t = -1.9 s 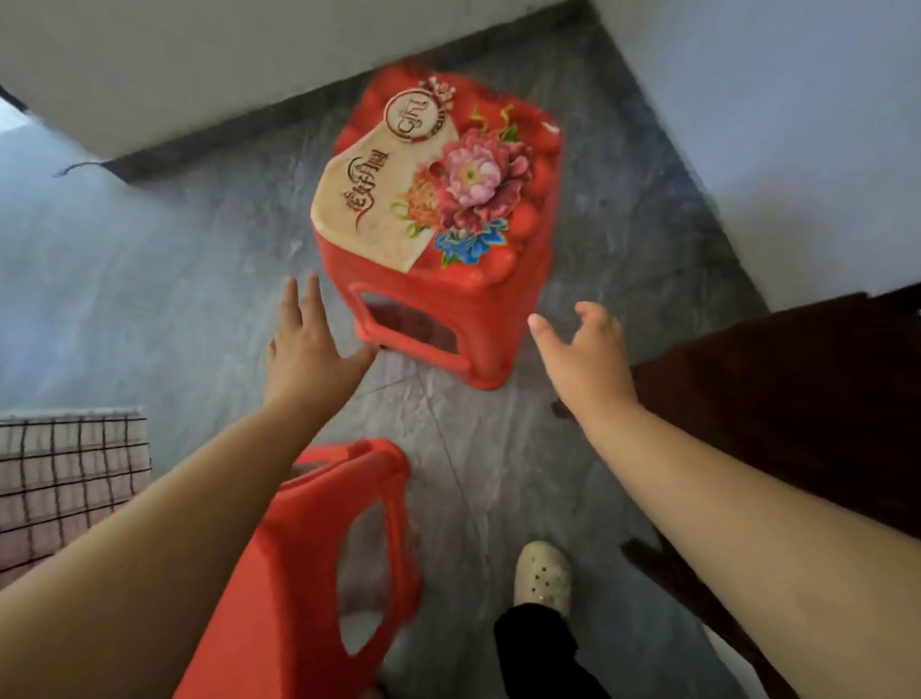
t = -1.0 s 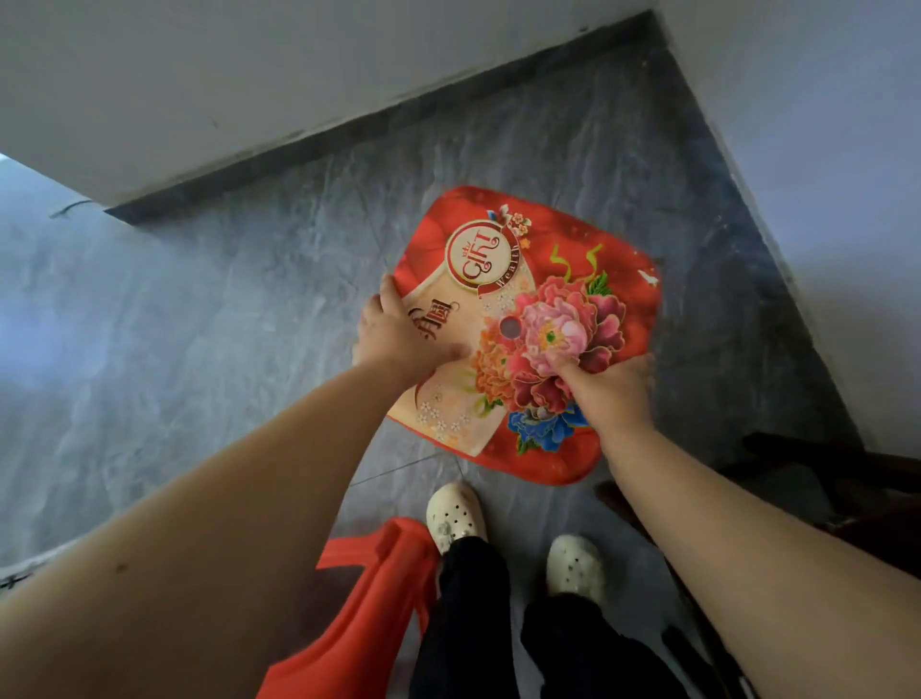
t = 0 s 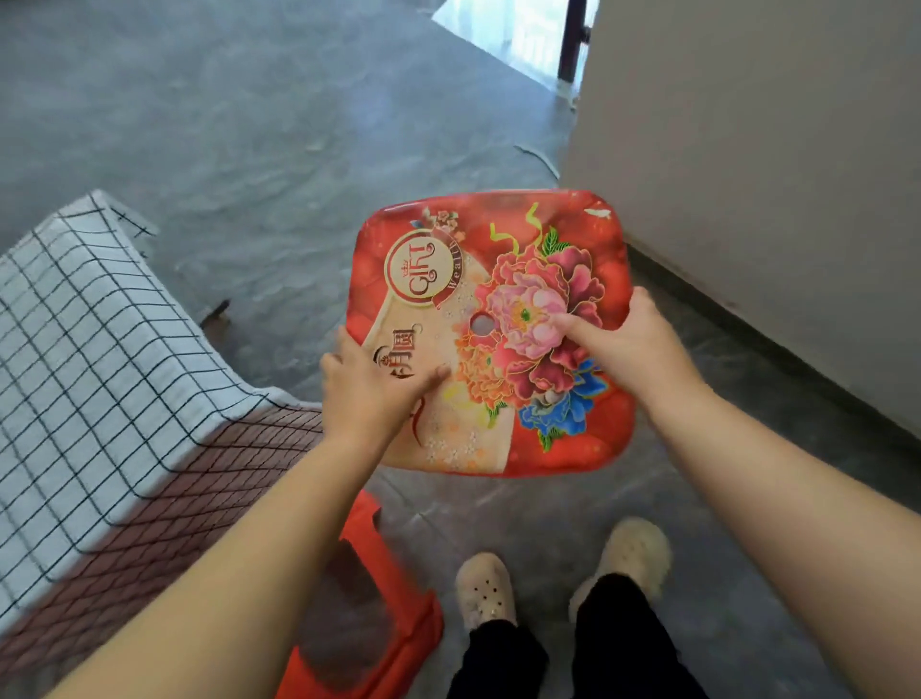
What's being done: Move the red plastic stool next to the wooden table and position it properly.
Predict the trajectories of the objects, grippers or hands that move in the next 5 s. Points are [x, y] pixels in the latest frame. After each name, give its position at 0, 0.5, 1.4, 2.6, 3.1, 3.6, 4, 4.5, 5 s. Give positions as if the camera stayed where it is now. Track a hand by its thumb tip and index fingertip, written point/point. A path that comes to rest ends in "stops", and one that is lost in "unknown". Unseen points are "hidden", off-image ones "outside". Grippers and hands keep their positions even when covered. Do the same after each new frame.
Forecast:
red stool with floral seat: [486, 329] [298, 185] [234, 171] hidden hidden hidden hidden hidden hidden
left hand: [452, 366]/[360, 332] [283, 222]/[201, 245] [219, 201]/[145, 230] unknown
right hand: [556, 308]/[614, 288] [334, 140]/[371, 128] [253, 150]/[303, 100] unknown

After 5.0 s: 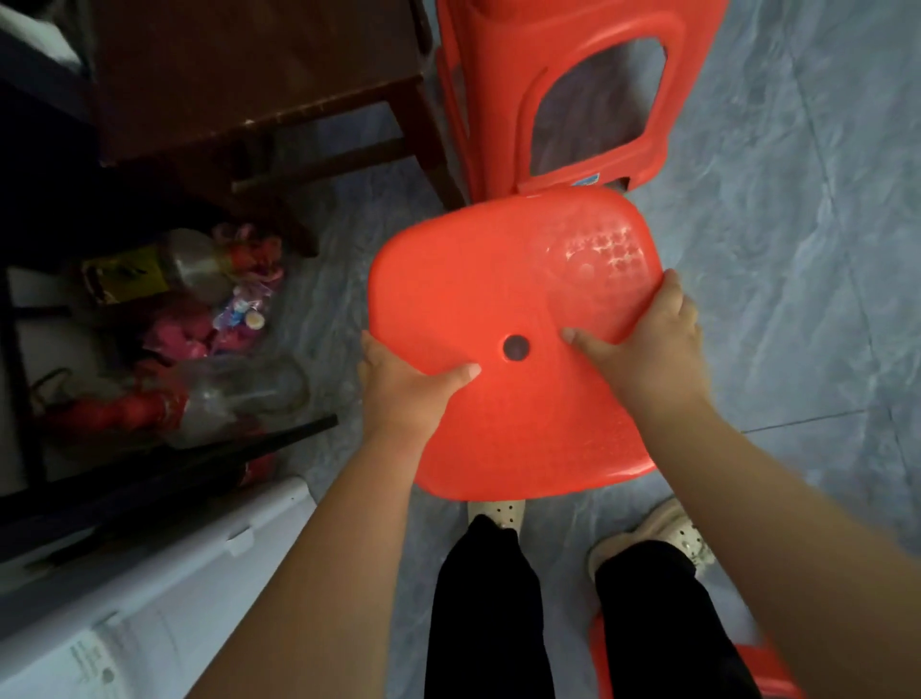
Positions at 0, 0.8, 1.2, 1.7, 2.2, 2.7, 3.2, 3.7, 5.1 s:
plain red plastic stool: [517, 347] outside outside outside outside stops
plain red plastic stool: [568, 72] [568, 72] [568, 72] [568, 72] [568, 72] [568, 72] [568, 72] [540, 73] outside
left hand: [480, 368]/[386, 326] outside outside outside outside outside outside outside outside
right hand: [566, 329]/[673, 265] outside outside outside outside outside outside outside outside

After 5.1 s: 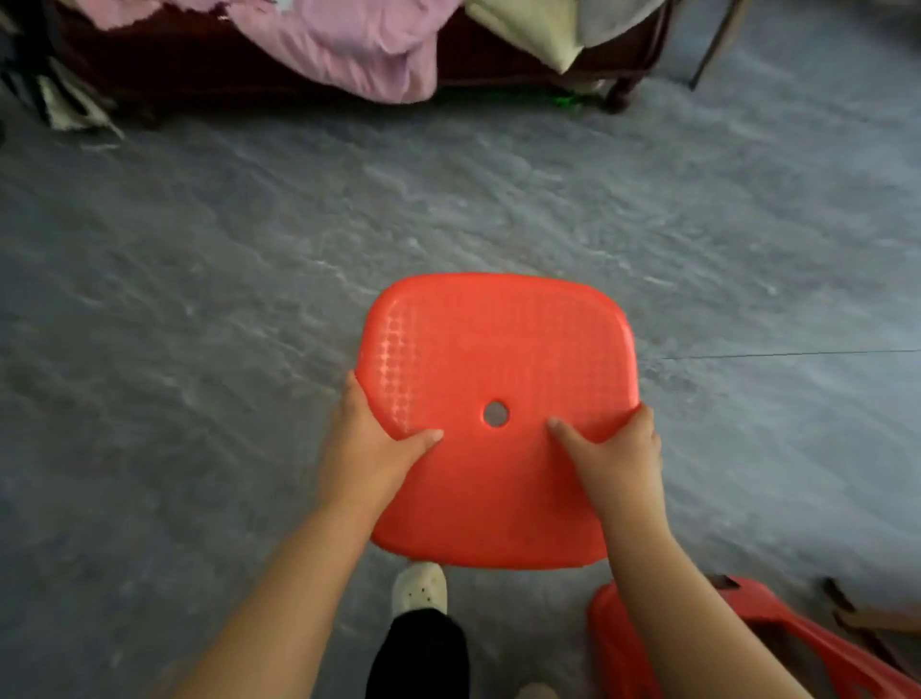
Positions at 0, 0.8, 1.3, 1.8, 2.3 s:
plain red plastic stool: [495, 417] [729, 385] outside outside outside
left hand: [442, 433]/[365, 364] [916, 321]/[901, 252] outside outside outside
right hand: [548, 416]/[625, 402] outside outside outside outside

